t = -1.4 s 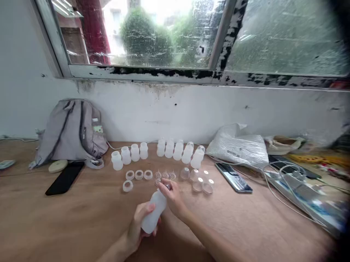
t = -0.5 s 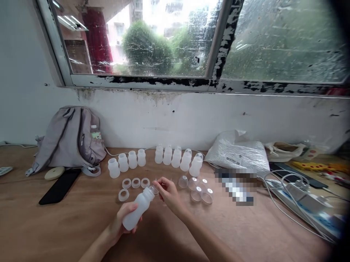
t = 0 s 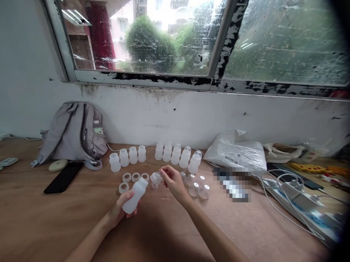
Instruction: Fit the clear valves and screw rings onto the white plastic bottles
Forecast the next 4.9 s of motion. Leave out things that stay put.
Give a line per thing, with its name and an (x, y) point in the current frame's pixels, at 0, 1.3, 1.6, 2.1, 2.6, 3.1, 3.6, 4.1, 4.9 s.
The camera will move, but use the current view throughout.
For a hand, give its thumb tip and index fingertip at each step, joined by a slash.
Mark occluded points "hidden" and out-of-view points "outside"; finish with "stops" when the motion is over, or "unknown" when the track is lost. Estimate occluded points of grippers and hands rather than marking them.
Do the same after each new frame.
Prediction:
white plastic bottle: (135, 196) (141, 191) (152, 160) (150, 153) stops
white screw ring: (155, 179) (148, 201) (148, 201) (148, 201) (149, 201) (148, 206) (147, 203) (148, 202) (146, 203)
clear nipple valve: (159, 175) (148, 199) (148, 199) (147, 198) (148, 199) (149, 204) stops
left hand: (134, 191)/(138, 198) (143, 199)/(140, 184) (143, 201)/(140, 183) (147, 210)/(150, 196) (147, 210)/(150, 195) (147, 212)/(150, 200) (149, 211)/(149, 199) (148, 207)/(150, 195) (149, 209)/(146, 201)
right hand: (161, 170)/(160, 173) (150, 185)/(150, 187) (157, 157)/(156, 158) (151, 149)/(151, 148) (152, 160)/(153, 158) (146, 207)/(148, 203) (147, 202)/(151, 202) (150, 199)/(153, 199) (151, 203)/(148, 202)

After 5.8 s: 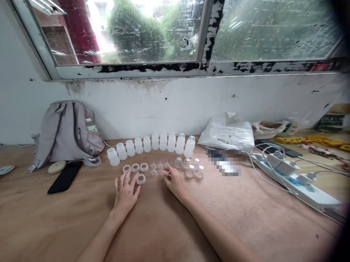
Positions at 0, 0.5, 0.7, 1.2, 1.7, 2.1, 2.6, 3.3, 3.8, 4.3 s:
white plastic bottle: (155, 143) (155, 143) (155, 143) (155, 143) (155, 143) (155, 143) (155, 143) (156, 162) (164, 190) (159, 194)
white screw ring: (155, 137) (155, 137) (155, 137) (155, 137) (155, 137) (155, 137) (155, 137) (167, 157) (177, 184) (174, 191)
clear dome cap: (155, 134) (155, 134) (155, 134) (155, 134) (155, 134) (155, 134) (155, 134) (172, 156) (182, 183) (179, 189)
left hand: (138, 186)/(139, 174) (138, 187)/(136, 176) (139, 187)/(135, 175) (138, 188)/(133, 174) (138, 187)/(133, 173) (138, 187)/(135, 174) (138, 185)/(137, 171) (142, 189)/(139, 175) (164, 198)/(160, 186) (155, 189)/(154, 194)
right hand: (166, 176)/(163, 172) (166, 175)/(165, 173) (165, 174)/(164, 172) (165, 175)/(163, 173) (164, 174)/(162, 171) (167, 168)/(162, 168) (158, 139)/(157, 130) (171, 156)/(171, 150) (180, 173)/(181, 184) (181, 180)/(180, 192)

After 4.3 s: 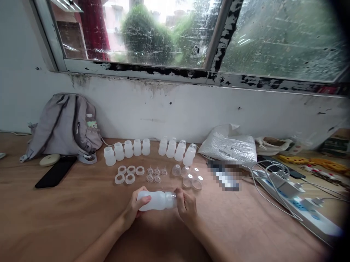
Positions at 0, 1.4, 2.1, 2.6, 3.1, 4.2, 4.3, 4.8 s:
white plastic bottle: (153, 201) (150, 198) (149, 197) (155, 199) (158, 204) (157, 205) (157, 204) (151, 193)
white screw ring: (169, 200) (164, 191) (166, 193) (168, 192) (171, 196) (168, 192) (168, 192) (171, 185)
clear nipple valve: (174, 199) (169, 188) (172, 192) (171, 190) (175, 194) (173, 190) (173, 189) (176, 184)
clear dome cap: (176, 199) (187, 177) (180, 182) stops
left hand: (150, 196)/(148, 201) (148, 205)/(148, 192) (149, 200)/(145, 189) (157, 207)/(150, 196) (158, 212)/(157, 197) (151, 194)/(157, 211) (154, 197)/(157, 208) (150, 192)/(151, 187)
right hand: (178, 190)/(176, 202) (195, 175)/(191, 178) (181, 178)/(181, 173) (168, 185)/(167, 192) (167, 190)/(170, 195) (173, 184)/(171, 188) (174, 184)/(174, 187) (180, 182)/(176, 177)

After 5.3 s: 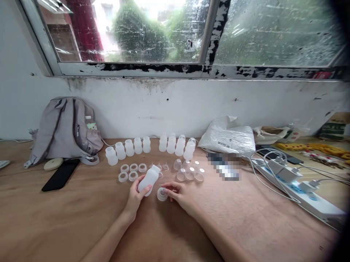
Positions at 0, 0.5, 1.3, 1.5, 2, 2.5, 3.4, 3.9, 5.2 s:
white plastic bottle: (149, 180) (154, 182) (155, 182) (158, 146) (153, 145) (153, 144) (163, 143) stops
white screw ring: (162, 194) (157, 199) (158, 198) (156, 196) (155, 192) (154, 189) (150, 188) (152, 189) (143, 176)
clear nipple valve: (163, 191) (159, 195) (158, 195) (156, 193) (156, 190) (154, 187) (153, 187) (155, 189) (167, 173)
left hand: (150, 184)/(147, 175) (155, 189)/(151, 176) (157, 193)/(147, 176) (162, 202)/(156, 179) (158, 199)/(158, 186) (155, 195)/(157, 181) (149, 191)/(154, 179) (152, 193)/(155, 182) (143, 179)/(141, 176)
right hand: (164, 189)/(161, 186) (164, 192)/(158, 188) (170, 175)/(170, 175) (166, 144)/(165, 144) (155, 141)/(154, 142) (155, 139)/(154, 139) (156, 189)/(153, 184) (159, 190)/(157, 190) (171, 178)/(166, 169)

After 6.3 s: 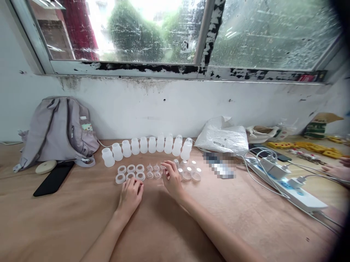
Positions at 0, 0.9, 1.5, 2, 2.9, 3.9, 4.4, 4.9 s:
white plastic bottle: (168, 146) (161, 147) (157, 197) (161, 206) (152, 190) (156, 194) (158, 194) (165, 208)
clear dome cap: (170, 136) (166, 141) (177, 189) (182, 194) (205, 169) (204, 166) (200, 165) (200, 165)
screw ring with clear nipple: (170, 139) (164, 144) (172, 190) (176, 197) (165, 183) (170, 189) (170, 185) (179, 193)
left hand: (141, 185)/(143, 186) (146, 189)/(149, 186) (155, 205)/(154, 190) (159, 199)/(161, 212) (148, 196)/(149, 183) (152, 200)/(154, 186) (158, 204)/(157, 188) (165, 204)/(165, 210)
right hand: (166, 170)/(161, 163) (160, 145)/(162, 139) (176, 181)/(177, 191) (185, 185)/(185, 198) (210, 166)/(204, 165) (205, 165)/(203, 159) (169, 181)/(168, 186) (173, 186)/(177, 195)

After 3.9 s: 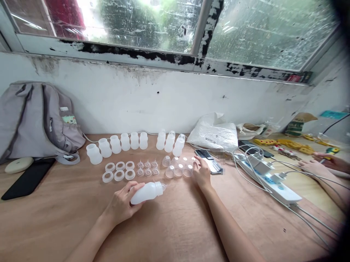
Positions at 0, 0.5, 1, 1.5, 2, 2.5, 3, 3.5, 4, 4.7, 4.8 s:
white plastic bottle: (145, 194) (148, 195) (154, 209) (136, 191) (149, 198) (150, 193) (139, 176) (140, 181) (145, 160) (150, 142) (150, 142)
screw ring with clear nipple: (160, 188) (160, 184) (169, 192) (148, 174) (162, 185) (165, 179) (143, 202) (142, 204) (139, 200) (138, 198) (137, 197)
left hand: (140, 200)/(143, 185) (148, 204)/(146, 188) (154, 206)/(155, 211) (129, 185)/(141, 194) (150, 207)/(148, 198) (152, 201)/(148, 190) (140, 187)/(137, 175) (143, 191)/(136, 174) (145, 203)/(142, 192) (143, 198)/(141, 195) (142, 197)/(142, 193)
right hand: (196, 162)/(194, 156) (160, 180)/(158, 185) (164, 185)/(167, 194) (165, 176)/(161, 177) (168, 174)/(169, 181) (174, 171)/(171, 173) (150, 196)/(146, 192) (151, 177)/(150, 174) unknown

